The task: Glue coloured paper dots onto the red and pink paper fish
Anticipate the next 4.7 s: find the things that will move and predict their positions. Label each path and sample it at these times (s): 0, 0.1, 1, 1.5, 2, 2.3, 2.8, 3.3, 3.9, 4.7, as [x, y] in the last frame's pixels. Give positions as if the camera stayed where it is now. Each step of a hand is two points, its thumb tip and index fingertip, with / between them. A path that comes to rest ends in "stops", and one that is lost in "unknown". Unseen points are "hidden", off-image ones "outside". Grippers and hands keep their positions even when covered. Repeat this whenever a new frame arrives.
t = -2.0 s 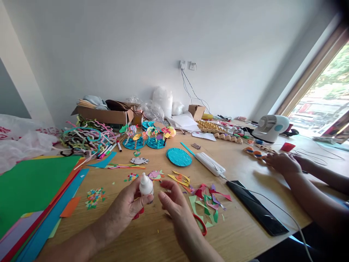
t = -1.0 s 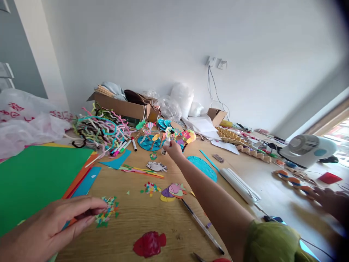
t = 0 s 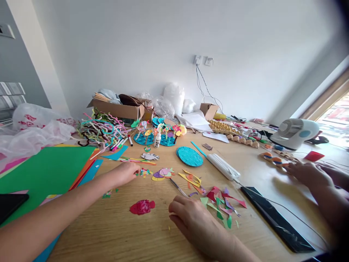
green paper dot: hidden hidden hidden hidden [144, 183] [143, 187] [143, 190] hidden hidden hidden
left hand: [136, 175]/[137, 177] [140, 175]/[139, 173] [134, 174]/[136, 176] [136, 174]/[134, 174] [144, 182]/[141, 180] [141, 187]/[142, 185] [141, 190]/[141, 190] [125, 208]/[134, 217] [123, 213]/[136, 216] [123, 213]/[135, 217]
right hand: [175, 215]/[173, 221] [177, 227]/[176, 234] [178, 246]/[178, 255] [177, 246]/[175, 252] [154, 193]/[151, 192] [149, 188]/[146, 190] [147, 191]/[146, 195] [145, 200]/[142, 205] [141, 202]/[141, 206] [141, 200]/[142, 203]

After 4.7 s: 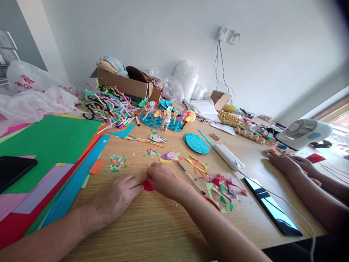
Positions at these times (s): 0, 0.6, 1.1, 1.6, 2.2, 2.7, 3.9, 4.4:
right hand: [150, 178]/[150, 180] [152, 178]/[150, 182] [151, 178]/[149, 181] [150, 179]/[148, 182] [149, 181]/[147, 183] [150, 180]/[148, 183] [161, 170]/[157, 173] [151, 178]/[148, 181]

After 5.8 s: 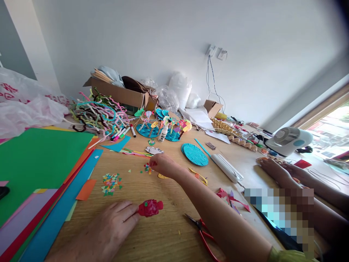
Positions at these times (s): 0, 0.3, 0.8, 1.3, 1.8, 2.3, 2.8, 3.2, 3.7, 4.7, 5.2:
left hand: [126, 223]/[146, 221] [127, 221]/[142, 223] [128, 219]/[143, 224] [128, 220]/[146, 223] [124, 221]/[144, 224] [126, 221]/[142, 225] [130, 204]/[138, 205] [155, 183]/[155, 185] [158, 181]/[155, 184] [139, 189]/[142, 194] [137, 216]/[143, 223]

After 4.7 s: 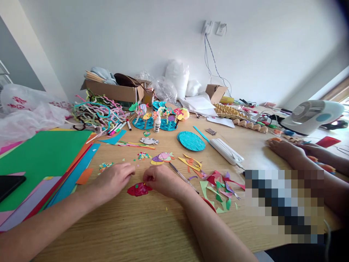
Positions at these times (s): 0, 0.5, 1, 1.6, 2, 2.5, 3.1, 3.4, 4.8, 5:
yellow paper dot: hidden hidden hidden [147, 178] hidden hidden hidden [136, 187] [136, 190] hidden
left hand: [130, 173]/[133, 178] [126, 195]/[133, 201] [125, 195]/[134, 199] [123, 194]/[135, 198] [124, 194]/[135, 199] [124, 195]/[136, 197] [122, 195]/[135, 197] stops
right hand: [149, 183]/[144, 185] [149, 183]/[146, 186] [149, 185]/[146, 186] [152, 179]/[148, 180] [141, 186]/[140, 189] [139, 188]/[138, 191] [140, 190]/[139, 194] stops

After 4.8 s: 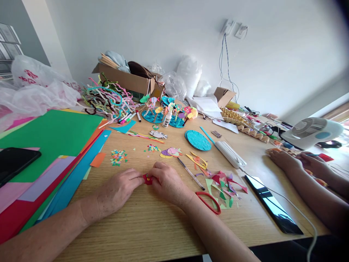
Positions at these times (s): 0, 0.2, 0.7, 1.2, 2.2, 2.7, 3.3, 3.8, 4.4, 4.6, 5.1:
right hand: [153, 179]/[148, 181] [153, 179]/[148, 182] [153, 179]/[149, 182] [153, 179]/[149, 183] [170, 166]/[161, 167] [165, 151]/[162, 153] [160, 148]/[157, 149] [150, 156]/[148, 157] [152, 151]/[152, 152] [152, 151]/[151, 152] [158, 148]/[155, 150]

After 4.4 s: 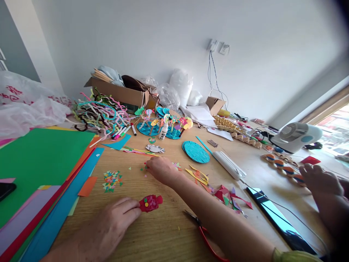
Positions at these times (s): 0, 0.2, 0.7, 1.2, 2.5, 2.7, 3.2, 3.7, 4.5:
green paper dot: hidden hidden hidden hidden [148, 186] [148, 195] [149, 207] [152, 212] [148, 209]
left hand: [128, 217]/[148, 217] [127, 217]/[148, 216] [126, 213]/[147, 212] [129, 198]/[137, 196] [149, 188]/[147, 189] [148, 197]/[144, 201] [149, 208]/[145, 211] [155, 212]/[149, 218] [134, 212]/[142, 221]
right hand: [150, 168]/[149, 169] [150, 169]/[148, 170] [156, 165]/[153, 168] [154, 172]/[154, 173] [163, 187]/[158, 189] [167, 190]/[163, 193] [171, 193]/[166, 197] [157, 211]/[152, 211] [154, 208]/[150, 212]

